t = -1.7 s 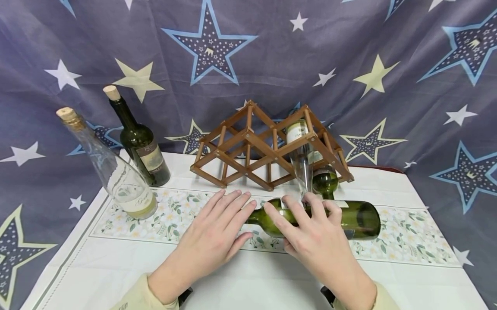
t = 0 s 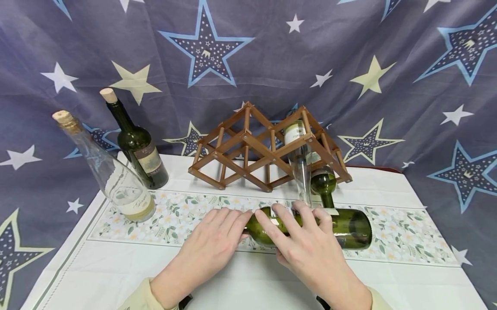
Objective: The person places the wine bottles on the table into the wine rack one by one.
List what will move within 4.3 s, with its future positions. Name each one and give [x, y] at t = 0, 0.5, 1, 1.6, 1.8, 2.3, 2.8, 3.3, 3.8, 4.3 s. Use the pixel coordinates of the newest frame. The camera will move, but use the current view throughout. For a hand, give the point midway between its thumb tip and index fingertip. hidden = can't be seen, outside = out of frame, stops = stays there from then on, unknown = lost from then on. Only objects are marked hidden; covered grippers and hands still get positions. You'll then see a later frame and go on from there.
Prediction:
green wine bottle with grey and white label: [297, 226] [293, 225] [281, 220] [269, 217] [265, 216] [258, 215] [253, 214] [248, 214] stops
left hand: [243, 221] [241, 221] [230, 218] [219, 219] [215, 220] [208, 223] [205, 226] [203, 230] [205, 231] [208, 234]
right hand: [261, 227] [266, 228] [271, 224] [275, 216] [276, 214] [278, 210] [279, 206] [280, 202] [292, 199] [313, 197]

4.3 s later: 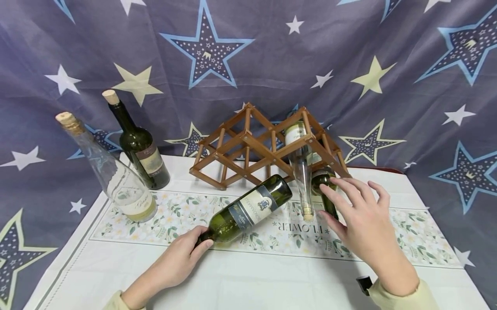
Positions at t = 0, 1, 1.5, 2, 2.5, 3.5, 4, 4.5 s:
green wine bottle with grey and white label: [246, 213] [247, 209] [247, 206] [252, 208] [256, 207] [262, 205] [267, 203] [269, 198]
left hand: [208, 234] [215, 237] [216, 240] [223, 242] [231, 244] [249, 248] [259, 247] [263, 241]
right hand: [313, 197] [330, 198] [335, 198] [336, 199] unknown

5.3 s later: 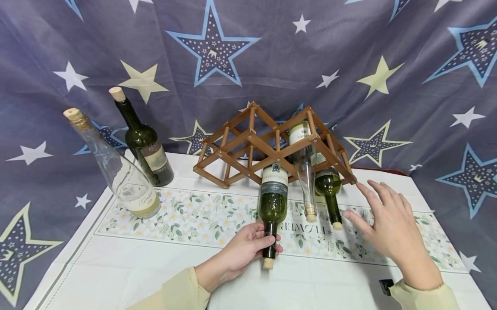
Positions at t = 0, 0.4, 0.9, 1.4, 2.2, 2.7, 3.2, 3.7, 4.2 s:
green wine bottle with grey and white label: [273, 192] [274, 190] [274, 185] [274, 181] [274, 178] [274, 175] stops
left hand: [268, 233] [269, 230] [269, 222] [270, 216] [273, 209] [273, 204] [273, 200] stops

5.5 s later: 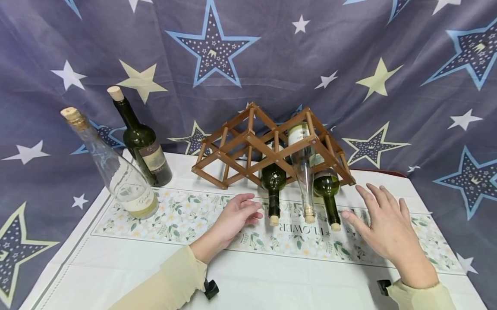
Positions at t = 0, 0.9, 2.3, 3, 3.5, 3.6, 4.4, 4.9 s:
left hand: [251, 199] [226, 194] [186, 191] [165, 190] [140, 186] [135, 184] [110, 174] [116, 168]

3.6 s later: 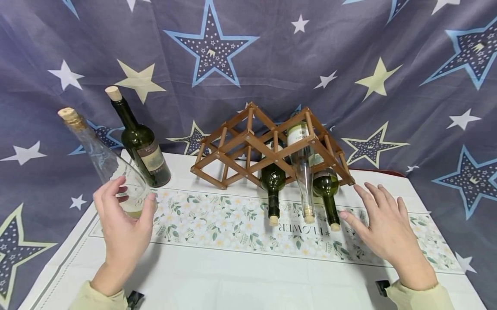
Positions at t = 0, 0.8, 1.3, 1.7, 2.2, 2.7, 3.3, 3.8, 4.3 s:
clear wine bottle with cork: [116, 172] [116, 172] [116, 172] [115, 173] [116, 173] [116, 174] [118, 171] [123, 166] [130, 162]
left hand: [134, 185] [108, 175] [114, 169] [118, 170] [119, 170] [120, 171] [121, 168] [129, 164] [137, 160]

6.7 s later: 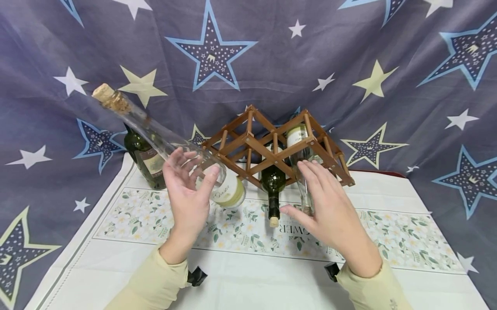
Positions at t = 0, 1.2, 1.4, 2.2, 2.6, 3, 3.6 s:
clear wine bottle with cork: [185, 159] [208, 172] [212, 173] [219, 178] [221, 179] [223, 181] [231, 179]
left hand: [194, 158] [212, 167] [214, 169] [223, 176] [225, 178] [228, 179] [234, 177]
right hand: [284, 186] [256, 195] [253, 195] [251, 198] [252, 199] [258, 196] [270, 190]

